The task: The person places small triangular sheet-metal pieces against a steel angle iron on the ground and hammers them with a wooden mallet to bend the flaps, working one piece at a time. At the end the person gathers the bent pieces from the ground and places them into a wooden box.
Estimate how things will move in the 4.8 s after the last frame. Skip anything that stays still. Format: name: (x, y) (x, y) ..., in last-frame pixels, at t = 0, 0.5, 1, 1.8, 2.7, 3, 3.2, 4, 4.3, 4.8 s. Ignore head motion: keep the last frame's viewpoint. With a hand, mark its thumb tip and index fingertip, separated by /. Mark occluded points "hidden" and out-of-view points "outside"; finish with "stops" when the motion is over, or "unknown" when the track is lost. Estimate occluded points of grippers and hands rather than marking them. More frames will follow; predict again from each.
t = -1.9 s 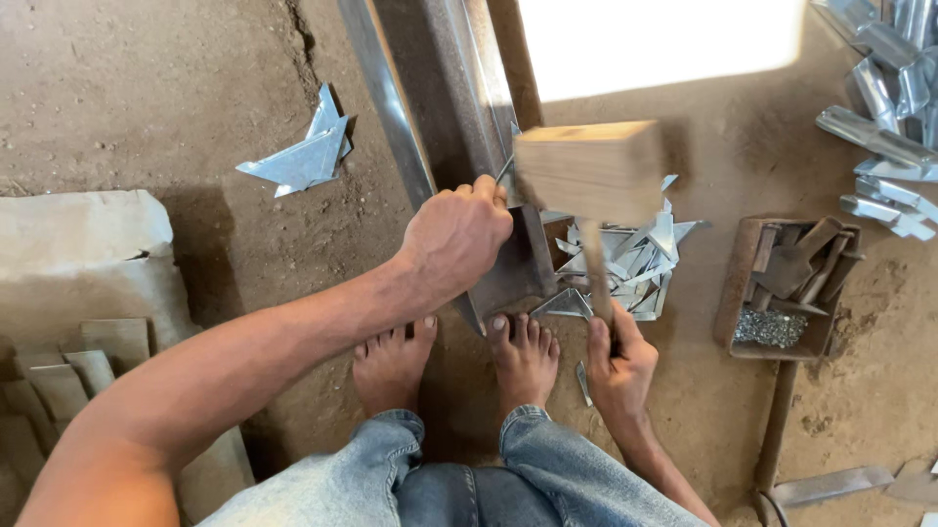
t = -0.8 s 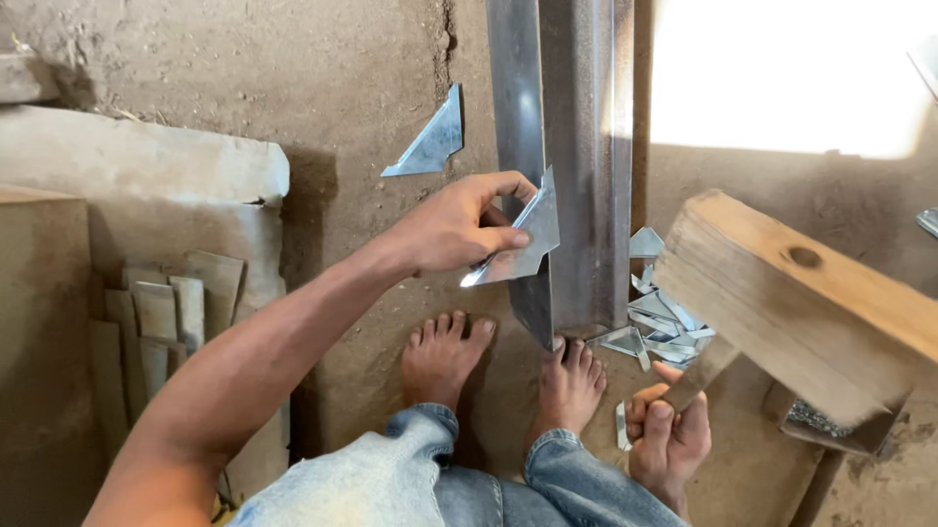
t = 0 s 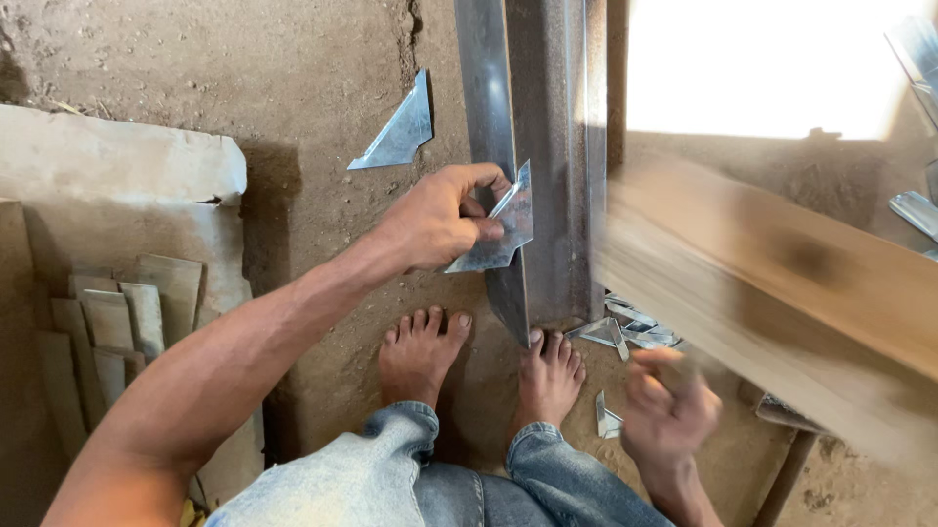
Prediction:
wooden mallet: (777, 315) (854, 407) (768, 333) (700, 189) (754, 243) (803, 220) (740, 196) (661, 209) (646, 237) (646, 237)
triangular sheet-metal piece: (504, 228) (503, 225) (505, 224) (501, 218) (594, 203) (572, 170) (569, 169) (570, 171) (573, 316) (528, 299)
left hand: (503, 235)/(508, 212) (498, 231)/(499, 209) (494, 232)/(497, 206) (494, 227)/(481, 209) (559, 199)/(563, 187) (555, 132)/(556, 130) (554, 142)/(554, 138) (562, 147)/(562, 135) (527, 357)/(541, 331) (491, 225)/(487, 226)
right hand: (651, 371)/(642, 348) (704, 429)/(688, 396) (647, 371)/(638, 359) (655, 320)/(623, 337) (656, 359)/(657, 346) (678, 364)/(705, 325) (664, 359)/(681, 320) (629, 356)/(648, 323) (595, 368)/(629, 327) (613, 317)/(646, 288)

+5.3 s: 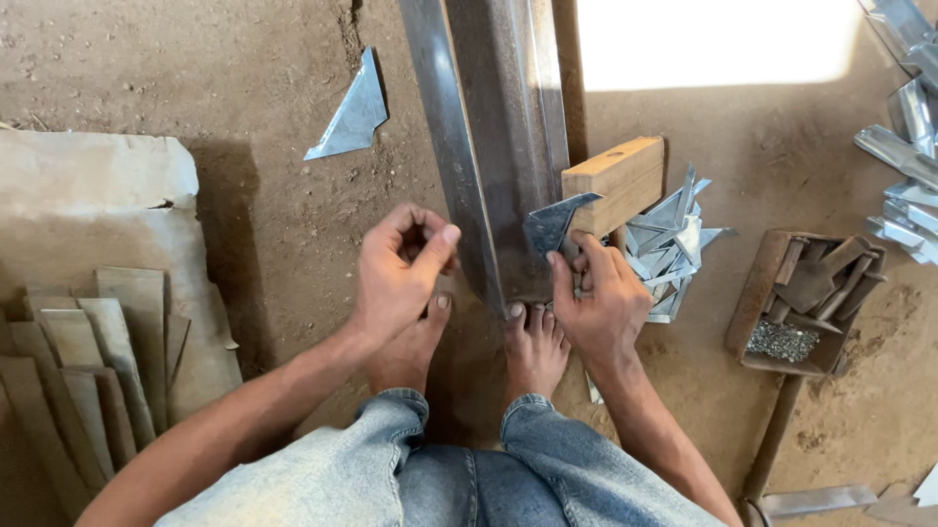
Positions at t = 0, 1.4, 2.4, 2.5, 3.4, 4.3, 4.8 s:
wooden mallet: (616, 196) (616, 196) (732, 200) (717, 217) (717, 172) (855, 269) (866, 158)
triangular sheet-metal piece: (554, 224) (518, 260) (461, 151) (463, 150) (464, 151) (468, 147) (474, 142)
left hand: (454, 231)/(447, 237) (517, 299)/(511, 245) (448, 146)/(445, 131) (447, 151)/(446, 134) (453, 151)/(448, 155) (459, 144)/(453, 156) (461, 140)/(444, 100)
right hand: (552, 259)/(573, 239) (519, 279)/(538, 272) (660, 338)/(671, 318) (629, 335)/(638, 326) (649, 323)/(630, 317) (660, 318)/(618, 311) (733, 322)/(690, 321)

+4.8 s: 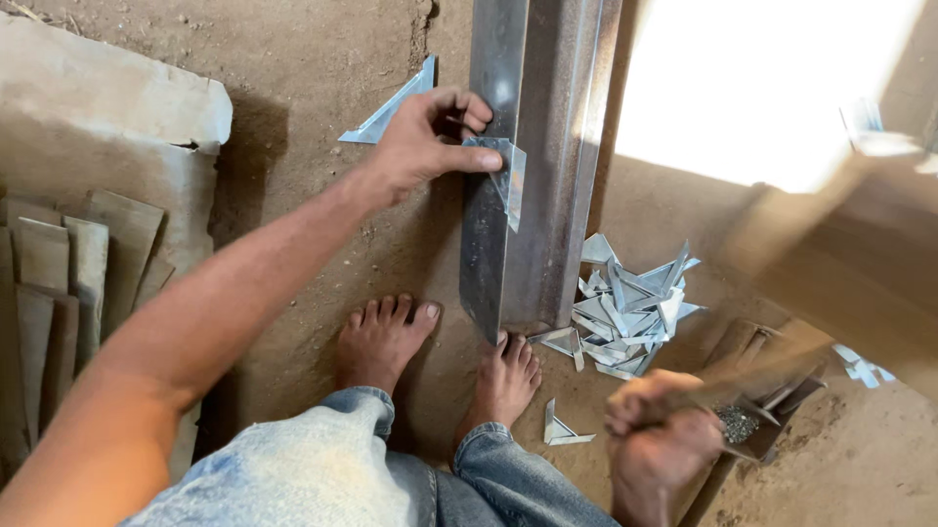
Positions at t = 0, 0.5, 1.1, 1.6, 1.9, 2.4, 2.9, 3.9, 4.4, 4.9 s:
wooden mallet: (843, 278) (841, 324) (739, 246) (690, 220) (698, 256) (681, 287) (658, 245) (572, 242) (627, 240) (573, 215)
triangular sheet-metal piece: (504, 170) (499, 174) (499, 172) (541, 199) (565, 215) (557, 211) (558, 208) hidden hidden hidden
triangular sheet-metal piece: (390, 111) (390, 111) (390, 111) (390, 111) (390, 111) (390, 111) (390, 111) (417, 99) (489, 226) (481, 237)
left hand: (494, 164)/(486, 123) (505, 182)/(471, 143) (507, 191)/(475, 153) (568, 222)/(582, 198) (519, 254)/(529, 240) (508, 253)/(533, 224) (506, 251)/(533, 220) (395, 109)/(401, 79) (491, 226)/(497, 205) (489, 227)/(495, 207)
right hand: (698, 394)/(657, 384) (652, 392)/(598, 366) (616, 337)/(575, 346) (617, 338)/(592, 342) (602, 371)/(628, 341) (593, 378)/(625, 357) (592, 370)/(617, 348) (553, 371)/(570, 343) (582, 366)/(577, 345) (585, 355)/(586, 355)

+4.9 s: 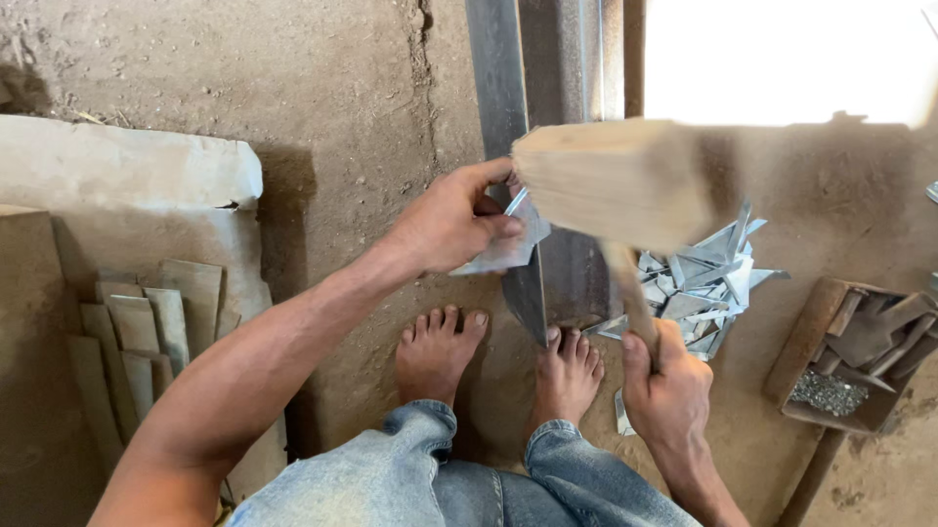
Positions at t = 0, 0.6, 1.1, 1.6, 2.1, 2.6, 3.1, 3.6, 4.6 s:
wooden mallet: (608, 198) (688, 232) (813, 214) (889, 427) (711, 196) (881, 195) (700, 184) (669, 200) (660, 223)
triangular sheet-metal piece: (513, 239) (523, 221) (523, 214) (523, 205) (528, 209) (584, 163) (576, 164) (577, 161) (498, 174)
left hand: (520, 228)/(523, 205) (515, 224)/(520, 197) (516, 223)/(507, 206) (521, 216)/(499, 202) (539, 262)/(514, 247) (577, 116)/(574, 109) (574, 141)/(557, 124) (571, 140)/(573, 127) (499, 175)/(479, 180)
right hand: (645, 343)/(647, 340) (639, 354)/(646, 354) (701, 358)/(665, 351) (768, 428)/(704, 391) (655, 337)/(632, 349) (726, 367)/(762, 331) (660, 355)/(683, 321) (652, 348)/(680, 317) (657, 321)/(699, 289)

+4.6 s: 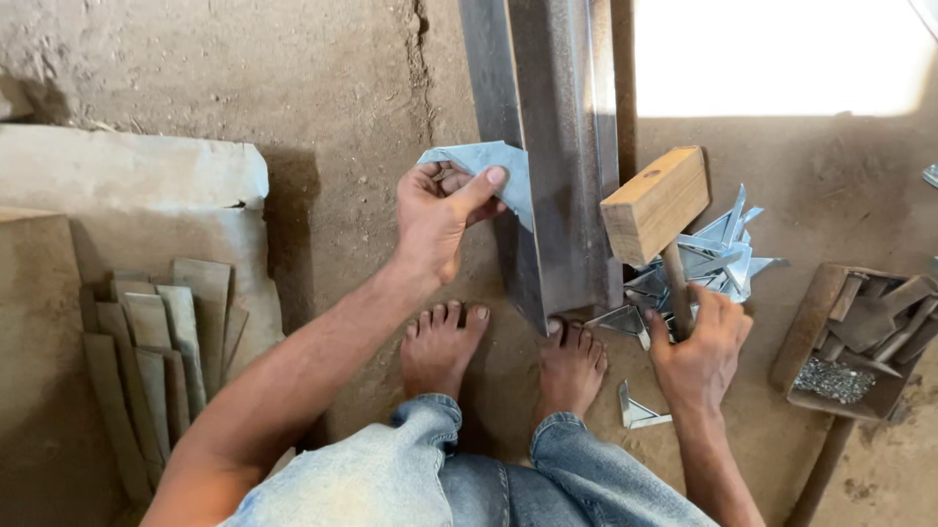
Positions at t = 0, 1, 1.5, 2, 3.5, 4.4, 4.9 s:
wooden mallet: (658, 215) (609, 232) (920, 306) (897, 344) (694, 184) (855, 226) (731, 224)
triangular sheet-metal piece: (495, 170) (497, 170) (512, 176) (515, 174) (517, 174) (606, 190) (598, 192)
left hand: (497, 170)/(477, 175) (486, 162)/(487, 171) (490, 161)/(492, 167) (493, 160)/(496, 165) (519, 192)/(493, 153) (567, 235)/(578, 217) (553, 241)/(558, 225)
right hand: (658, 312)/(699, 279) (637, 351)/(647, 347) (765, 416)/(728, 369) (730, 400)/(688, 356) (651, 312)/(620, 330) (705, 343)/(709, 307) (666, 346)/(682, 314)

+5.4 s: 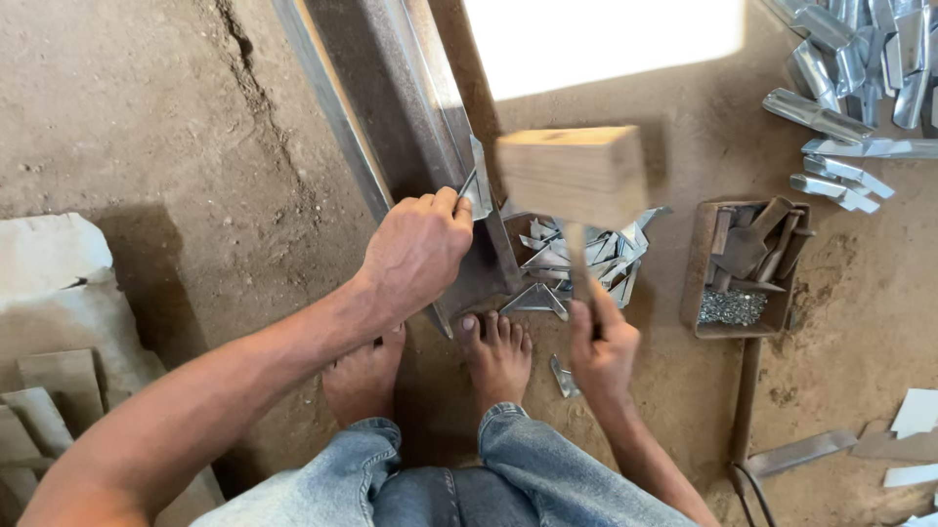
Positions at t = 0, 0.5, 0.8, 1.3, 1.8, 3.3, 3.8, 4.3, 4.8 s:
wooden mallet: (572, 190) (715, 390) (703, 394) stops
bent sheet-metal corner piece: (564, 379) (564, 379) (564, 379) (597, 285) hidden hidden hidden hidden hidden
pile of bent sheet-metal pieces: (583, 261) (583, 261) (583, 261) (583, 261) (584, 222) (591, 234) (590, 241) (579, 255) (580, 268)
left hand: (449, 235)/(454, 205) (449, 329)/(458, 288) (423, 275)/(434, 236) (416, 361)/(469, 314) (429, 489)/(461, 454) (574, 209)/(575, 200) (588, 239)/(601, 173) (589, 239)/(577, 224) (578, 250)/(583, 220)
right hand: (579, 309)/(586, 283) (698, 466)/(720, 470) (622, 435)/(657, 427) (576, 294)/(598, 280) (541, 273)/(527, 257) (607, 292)/(657, 269) (562, 275)/(629, 236) (583, 262)/(638, 231) (582, 269)/(642, 231)

